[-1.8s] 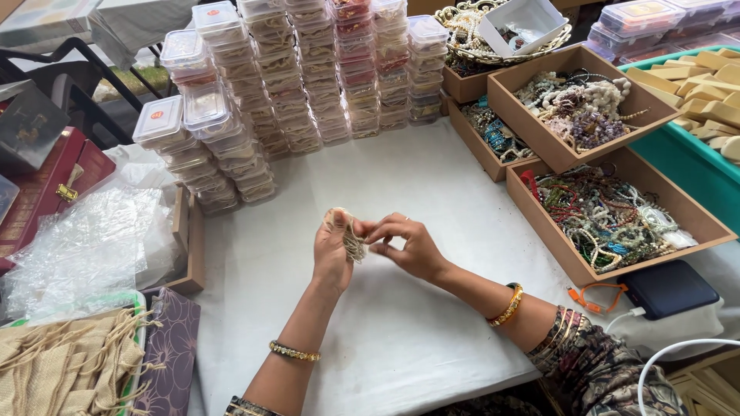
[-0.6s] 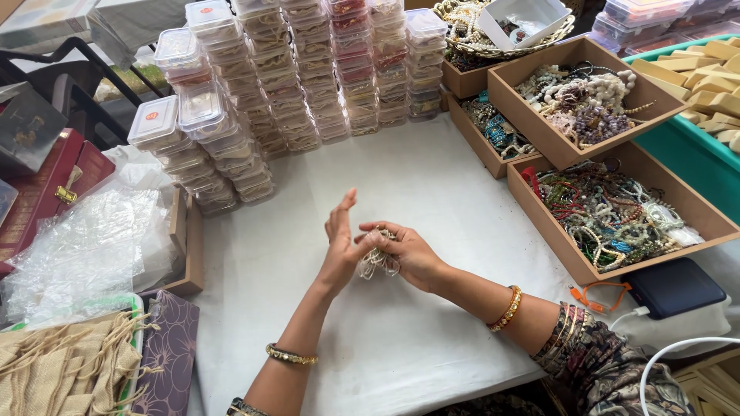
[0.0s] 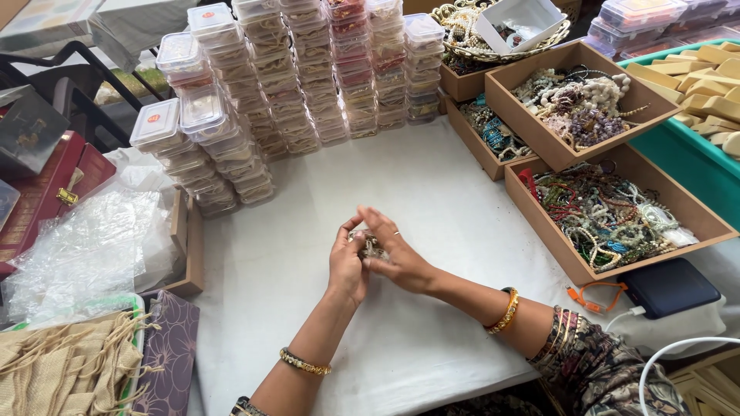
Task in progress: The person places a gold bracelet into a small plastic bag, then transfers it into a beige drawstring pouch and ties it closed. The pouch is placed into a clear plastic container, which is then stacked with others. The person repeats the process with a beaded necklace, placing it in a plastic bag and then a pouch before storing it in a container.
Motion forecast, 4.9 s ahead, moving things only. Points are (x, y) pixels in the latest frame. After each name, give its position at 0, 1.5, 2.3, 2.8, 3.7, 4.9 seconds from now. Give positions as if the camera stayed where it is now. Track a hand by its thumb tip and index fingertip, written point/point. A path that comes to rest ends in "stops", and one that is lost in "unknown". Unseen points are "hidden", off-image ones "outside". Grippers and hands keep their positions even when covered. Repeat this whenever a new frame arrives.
pale beaded necklace bunch: (370, 246) (374, 234) (370, 236) (371, 238) (402, 199) (395, 207)
small clear plastic bag: hidden hidden hidden hidden (320, 198) (339, 214)
left hand: (357, 231)/(361, 218) (357, 232)/(358, 216) (355, 236)/(358, 226) (192, 226)/(154, 194) (297, 214)/(318, 210) (359, 231)/(356, 234)
right hand: (364, 261)/(362, 208) (378, 220)/(364, 216) (366, 225)/(354, 223) (364, 228)/(356, 228) (394, 193)/(390, 189) (387, 200)/(381, 197)

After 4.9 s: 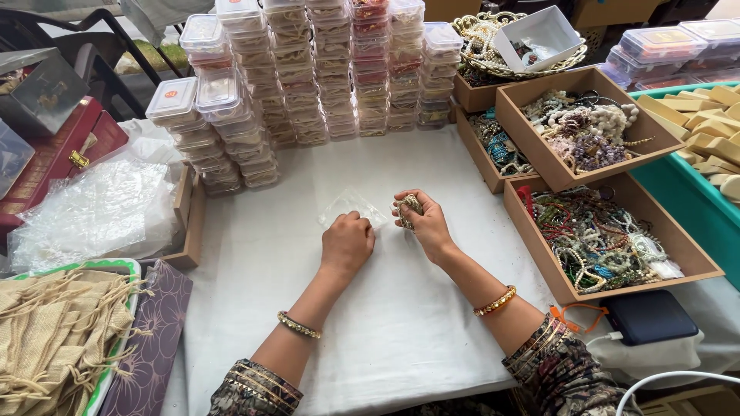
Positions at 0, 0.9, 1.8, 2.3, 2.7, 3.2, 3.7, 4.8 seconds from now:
pale beaded necklace bunch: (408, 210) (409, 209) (375, 234) (385, 232) (390, 227) (384, 233) (381, 231) (373, 240)
small clear plastic bag: (351, 211) (364, 220) (349, 212) (377, 223) (378, 212) (380, 207) (376, 214) (375, 240)
left hand: (370, 230)/(366, 233) (376, 246)/(372, 240) (362, 231)/(361, 228) (372, 231)/(370, 228) (377, 230)/(375, 227) (376, 230)/(374, 225) (380, 243)/(377, 217) (364, 218)/(368, 212)
right hand: (401, 203)/(395, 199) (403, 202)/(397, 197) (380, 239)/(367, 225) (382, 237)/(379, 211) (385, 236)/(388, 208) (389, 232)/(392, 208) (393, 220)/(395, 208) (393, 218)/(388, 199)

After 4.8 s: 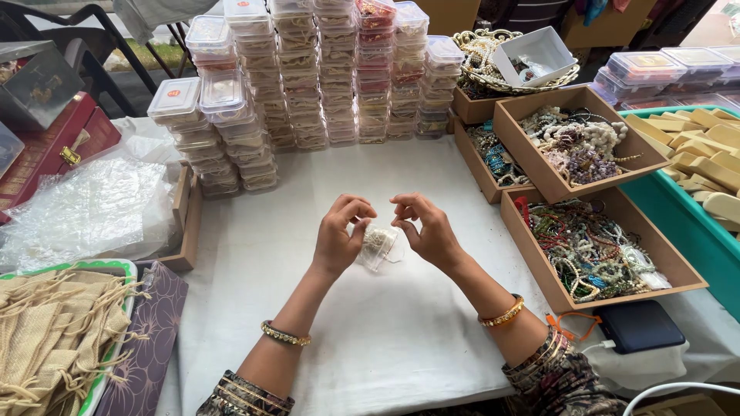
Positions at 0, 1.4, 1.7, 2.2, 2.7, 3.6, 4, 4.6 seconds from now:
pale beaded necklace bunch: (376, 244) (399, 223) (379, 235) (383, 235) (370, 250) (390, 235) (387, 235) (438, 196)
small clear plastic bag: (377, 244) (396, 220) (379, 231) (383, 232) (370, 249) (383, 236) (380, 236) (431, 192)
beige drawstring pouch: hidden hidden hidden hidden hidden hidden outside (372, 247)
left hand: (368, 221)/(372, 216) (373, 217)/(368, 195) (375, 220)/(366, 196) (372, 231)/(367, 230) (363, 240)/(355, 225) outside outside (352, 242)/(359, 244)
right hand: (395, 223)/(391, 203) (409, 199)/(412, 197) (395, 217)/(399, 214) (397, 225)/(402, 226) (382, 236)/(378, 211) (389, 247)/(381, 227) (387, 247)/(380, 229) (429, 202)/(432, 186)

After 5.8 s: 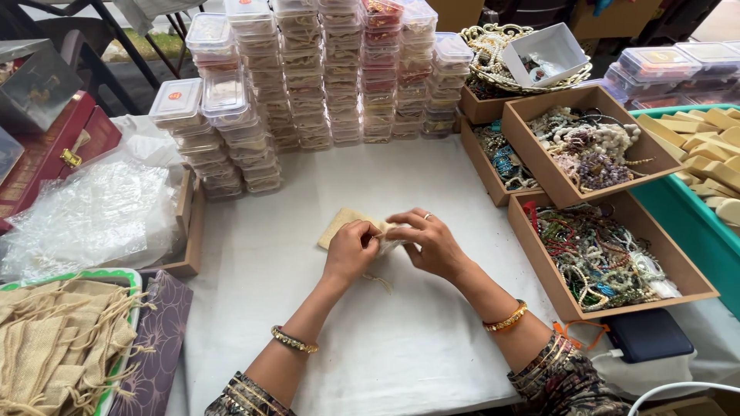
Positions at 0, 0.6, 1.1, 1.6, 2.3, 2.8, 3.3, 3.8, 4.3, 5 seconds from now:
pale beaded necklace bunch: (391, 237) (405, 232) (405, 231) (405, 229) hidden hidden hidden hidden hidden hidden
small clear plastic bag: (390, 237) (400, 234) (393, 237) (403, 229) hidden hidden hidden hidden hidden hidden
beige drawstring pouch: (349, 230) (370, 223) (363, 224) (389, 238) (382, 252) (383, 250) (389, 248) (387, 232) (390, 241) (389, 226)
left hand: (376, 240)/(377, 238) (363, 241)/(368, 236) (376, 242)/(380, 240) (379, 236)/(385, 234) (375, 223)/(376, 223) (381, 231)/(379, 230) (388, 238)/(385, 218) (378, 246)/(380, 234) (383, 245)/(375, 226) (382, 242)/(366, 202)
right hand: (402, 241)/(386, 236) (403, 234)/(397, 222) (401, 238)/(391, 232) (395, 234)/(398, 217) (391, 251)/(393, 231) (393, 239)/(395, 226) (398, 235)/(399, 224) (401, 246)/(402, 237) (399, 241)/(403, 233) (398, 241)/(401, 201)

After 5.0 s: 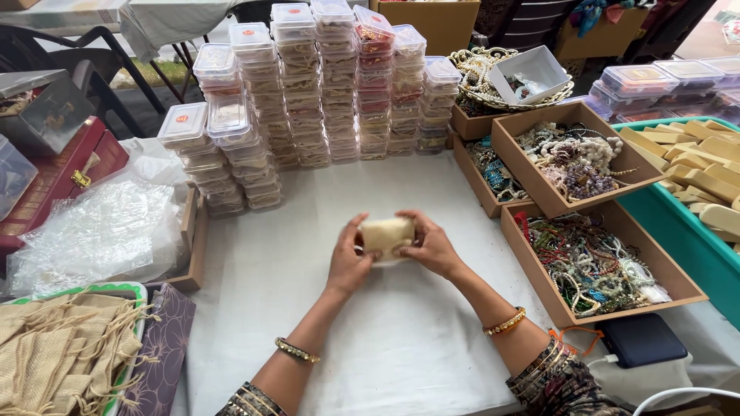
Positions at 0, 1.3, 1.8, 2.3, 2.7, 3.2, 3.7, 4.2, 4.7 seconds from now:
beige drawstring pouch: (386, 237) (389, 239) (385, 249) (383, 256) (382, 253) (378, 257) (397, 233) (427, 210) (389, 240)
clear plastic container with hinged lid: hidden hidden hidden hidden hidden outside outside (374, 265) (376, 257)
left hand: (380, 253)/(364, 214) (392, 270)/(391, 243) (370, 253)/(374, 218) (209, 273)/(210, 234) outside outside outside/(32, 381) (384, 235)/(375, 206) (367, 276)/(359, 235)
right hand: (395, 252)/(398, 213) (391, 244)/(386, 236) (389, 251)/(381, 243) (384, 259)/(378, 250) (381, 256)/(373, 239) (376, 260)/(369, 244) (397, 235)/(394, 226) (424, 211)/(425, 197) (390, 244)/(389, 225)

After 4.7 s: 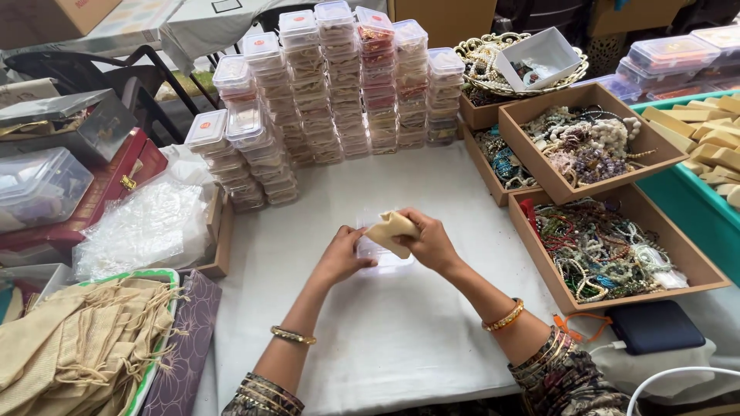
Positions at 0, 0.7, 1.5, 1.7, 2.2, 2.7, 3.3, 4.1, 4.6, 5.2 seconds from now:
beige drawstring pouch: (392, 233) (384, 245) (386, 257) (387, 256) (382, 273) (379, 272) (392, 260) (384, 268) stops
clear plastic container with hinged lid: (384, 250) (383, 240) (384, 247) (385, 249) (384, 263) (383, 262) (389, 251) (384, 268) stops
left hand: (375, 268)/(368, 229) (374, 244)/(374, 239) (376, 244)/(373, 246) (374, 245)/(371, 249) (369, 247)/(365, 251) (366, 250)/(368, 248) (383, 272)/(383, 246) (374, 262)/(371, 258) (375, 293)/(376, 264) (369, 292)/(375, 258)
right hand: (393, 237)/(391, 219) (386, 252)/(389, 235) (387, 247)/(389, 243) (388, 249)/(389, 235) (383, 262)/(381, 251) (390, 267)/(393, 269) (404, 252)/(403, 252) (399, 279)/(397, 268) (406, 292)/(382, 257) (403, 287)/(382, 236)

